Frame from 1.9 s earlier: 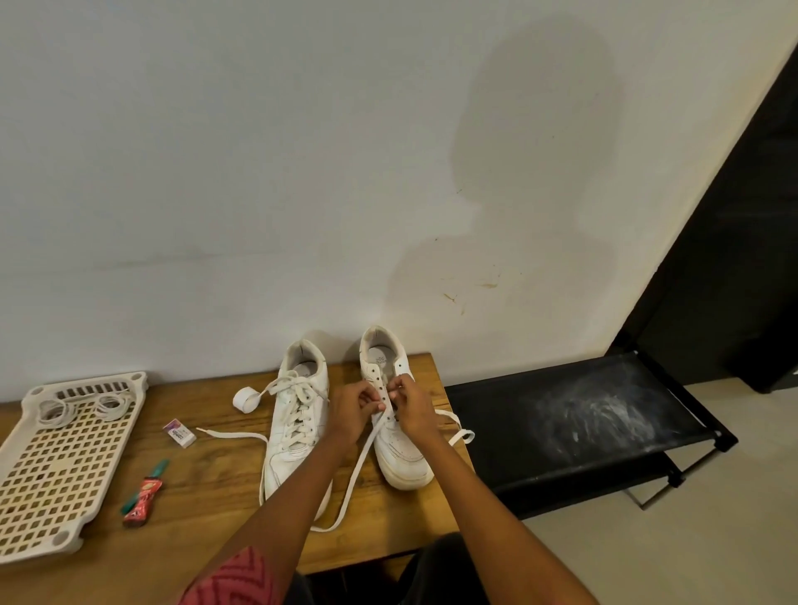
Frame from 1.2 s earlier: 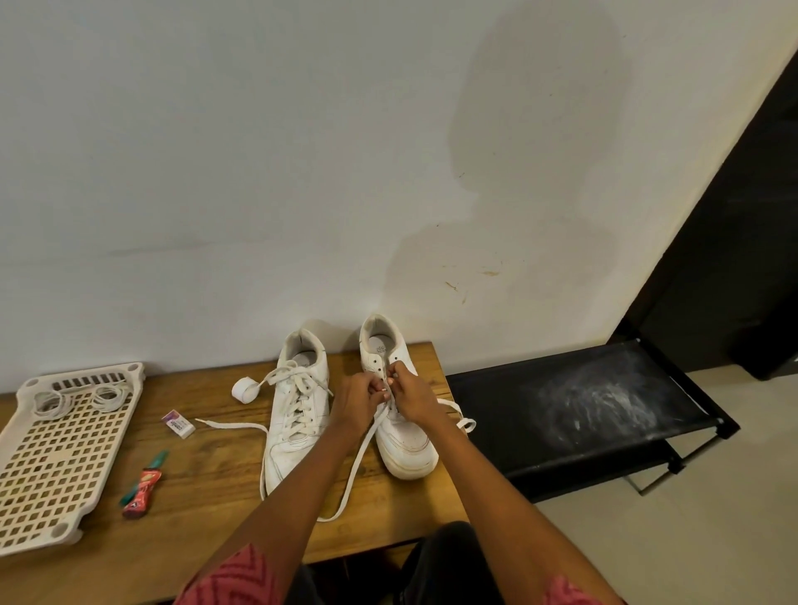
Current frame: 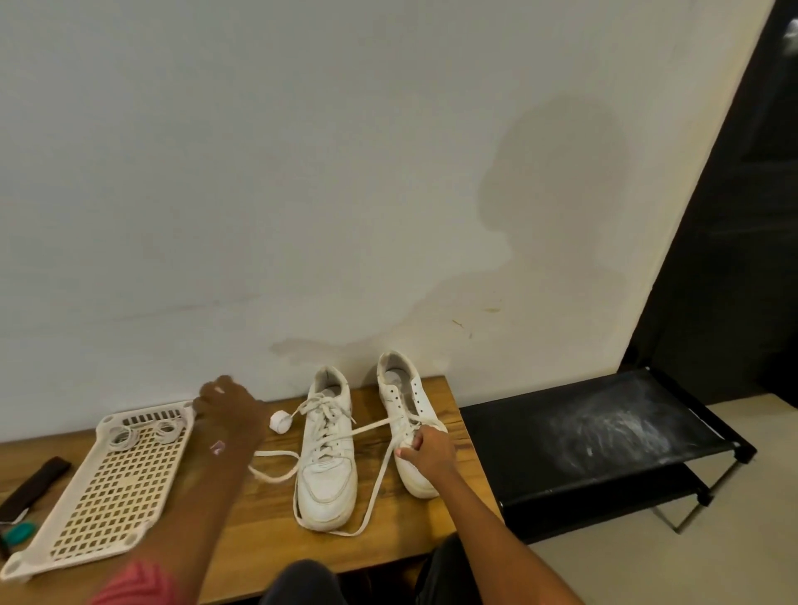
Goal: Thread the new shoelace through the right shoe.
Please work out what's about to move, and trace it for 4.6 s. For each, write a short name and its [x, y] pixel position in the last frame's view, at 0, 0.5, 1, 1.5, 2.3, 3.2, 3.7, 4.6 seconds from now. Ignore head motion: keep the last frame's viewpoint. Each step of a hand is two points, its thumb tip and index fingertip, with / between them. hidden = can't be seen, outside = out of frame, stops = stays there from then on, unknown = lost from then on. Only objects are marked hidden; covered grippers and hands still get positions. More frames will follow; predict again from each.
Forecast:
white shoelace: [384, 423] [407, 424] [387, 414] [395, 421] [391, 446] [392, 431] [394, 423] [409, 431]
left hand: [261, 399]/[243, 383] [394, 420]/[397, 421] [322, 402]/[318, 395] [391, 443]/[384, 446] [390, 470]/[381, 481] [392, 407]/[395, 397] [386, 408]/[387, 403] [366, 465]/[364, 455]
right hand: [392, 446]/[410, 448] [396, 445]/[414, 444] [396, 447]/[413, 447] [398, 446]/[413, 447] [398, 450]/[412, 451] [390, 466]/[397, 454] [370, 452]/[370, 450] [512, 365]/[511, 360]

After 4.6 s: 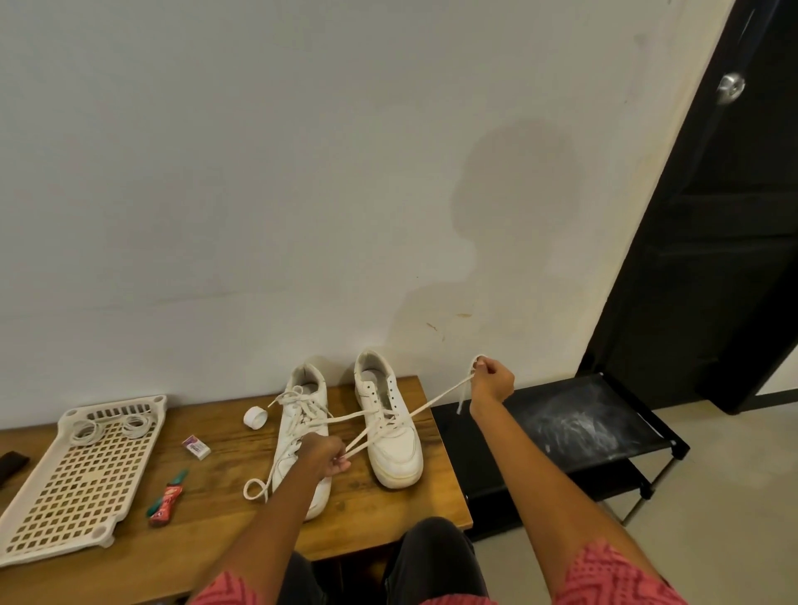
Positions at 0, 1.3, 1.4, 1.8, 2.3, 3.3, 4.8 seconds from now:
white shoelace: [384, 427] [387, 449] [388, 451] [394, 438] [399, 443] [417, 404] [388, 419]
left hand: [342, 458]/[339, 449] [381, 404]/[383, 404] [382, 405]/[380, 402] [387, 406]/[389, 407] [389, 404]/[388, 406] [396, 404]/[392, 406] [375, 390]/[370, 383]
right hand: [481, 366]/[481, 361] [387, 405]/[397, 403] [386, 405]/[396, 404] [398, 406]/[396, 410] [398, 406]/[397, 411] [515, 390]/[519, 382] [414, 406]/[418, 409]

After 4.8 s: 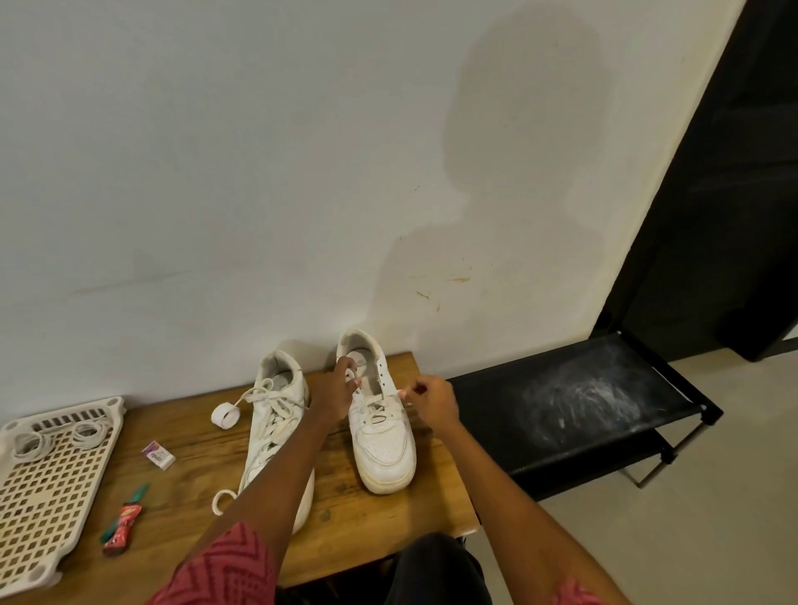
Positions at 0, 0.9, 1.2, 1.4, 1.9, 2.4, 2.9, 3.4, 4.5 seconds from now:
white shoelace: [377, 409] [371, 407] [369, 410] [372, 411] [371, 414] [369, 415] [352, 394] [344, 398] [359, 400]
left hand: [359, 377]/[354, 369] [360, 380]/[358, 373] [347, 379]/[357, 372] [336, 386]/[356, 370] [346, 389]/[343, 388] [352, 388]/[350, 392] [273, 372]/[281, 375] [142, 379]/[140, 389] [256, 376]/[257, 380]
right hand: [406, 391]/[412, 395] [371, 382]/[373, 380] [366, 388]/[367, 384] [361, 391]/[362, 385] [362, 392]/[361, 387] [362, 389]/[363, 386] [357, 418]/[366, 422] stops

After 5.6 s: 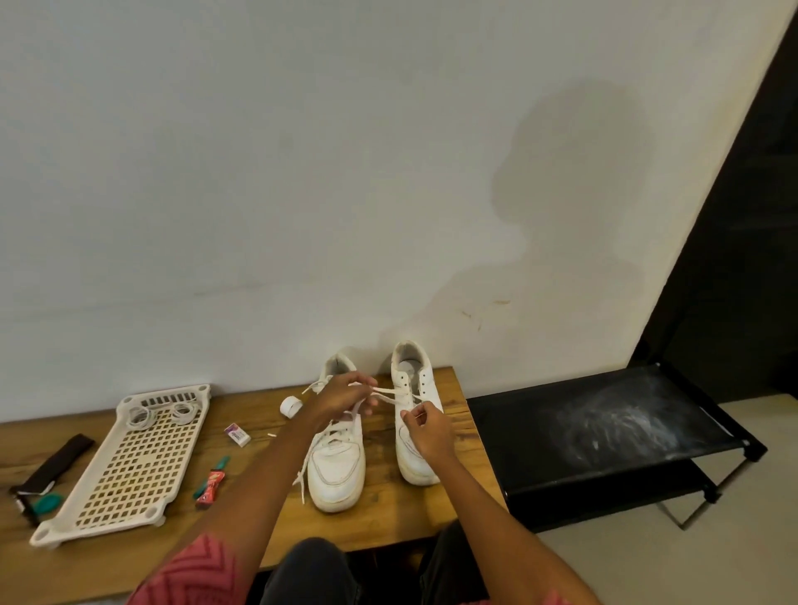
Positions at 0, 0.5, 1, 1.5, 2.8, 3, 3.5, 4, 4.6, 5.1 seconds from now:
white shoelace: [391, 394] [412, 403] [414, 400] [412, 401] [421, 412] [424, 412] [425, 411] [425, 410] [434, 390] [422, 403]
left hand: [370, 391]/[380, 386] [378, 402]/[387, 387] [359, 417]/[356, 423] [409, 354]/[417, 369] [417, 389]/[418, 388] [418, 386]/[418, 385] [419, 381]/[420, 384] [420, 385]/[421, 386] [419, 375]/[419, 390] [426, 381]/[418, 393]
right hand: [401, 406]/[406, 417] [422, 409]/[424, 414] [499, 367]/[502, 362] [417, 371]/[406, 371] [429, 390]/[427, 394] [431, 389]/[430, 393] [432, 392]/[430, 392] [430, 394]/[430, 393] [534, 378]/[534, 374] [430, 392]/[431, 392]

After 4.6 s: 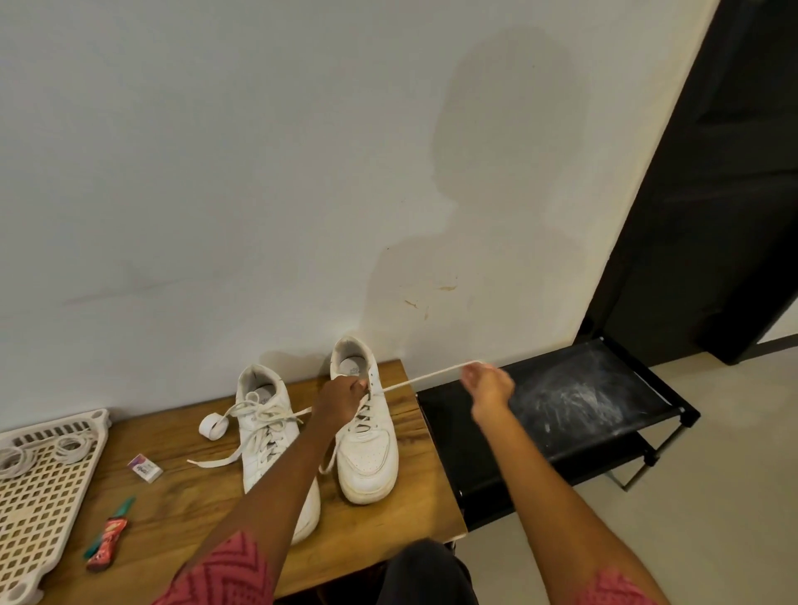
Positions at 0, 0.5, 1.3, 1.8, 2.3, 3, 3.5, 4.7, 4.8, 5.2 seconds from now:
white shoelace: [378, 393] [365, 410] [362, 414] [363, 412] [362, 412] [368, 408] [365, 412] stops
left hand: [359, 379]/[361, 394] [369, 384]/[359, 400] [347, 368]/[353, 363] [336, 381]/[351, 385] [337, 392]/[349, 379] [335, 395]/[347, 385] [337, 392]/[345, 389] [338, 395]/[347, 385] stops
right hand: [484, 369]/[484, 365] [373, 395]/[375, 394] [368, 396]/[374, 394] [396, 399]/[401, 388] [348, 382]/[335, 368] [371, 398]/[371, 393] [353, 381]/[351, 378] [359, 388]/[354, 387] [357, 386]/[354, 386] [354, 382]/[351, 399]

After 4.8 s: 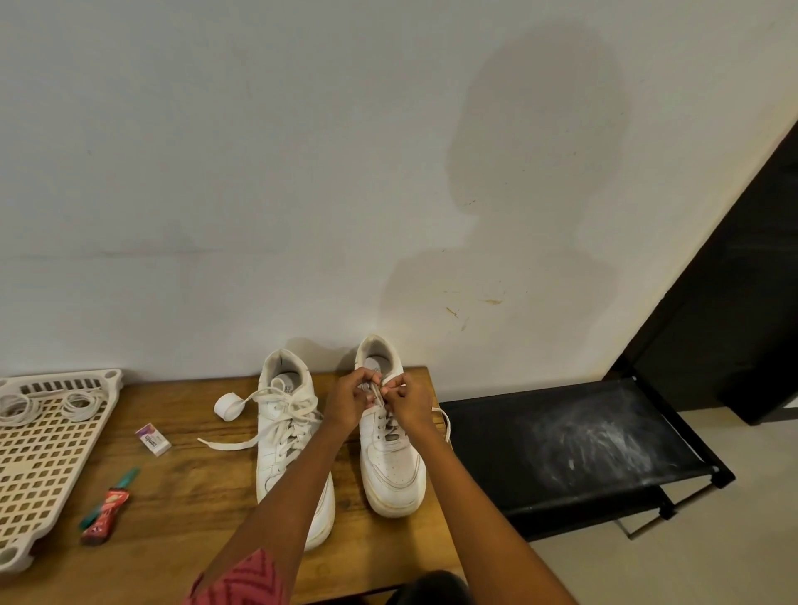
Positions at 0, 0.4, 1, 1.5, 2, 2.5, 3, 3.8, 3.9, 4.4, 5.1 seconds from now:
white shoelace: [388, 419] [385, 421] [385, 408] [369, 400] [383, 407] [384, 404] [377, 401] [387, 412] [387, 412] [378, 412] [391, 432]
left hand: [365, 396]/[377, 387] [366, 394]/[379, 385] [362, 388]/[363, 395] [182, 313]/[208, 318] [332, 374]/[325, 358] [341, 379]/[337, 382] [293, 383]/[283, 369] [358, 419]/[366, 402] [342, 442]/[358, 416] [344, 435]/[344, 419] [380, 429]/[406, 413]
right hand: [385, 390]/[384, 389] [384, 385]/[378, 403] [381, 421]/[390, 420] [373, 438]/[390, 447] [375, 436]/[391, 444] [373, 437]/[391, 445] [372, 437]/[391, 443] [372, 438]/[393, 444] [372, 438]/[393, 444] [372, 441]/[392, 447] [373, 457]/[365, 460]

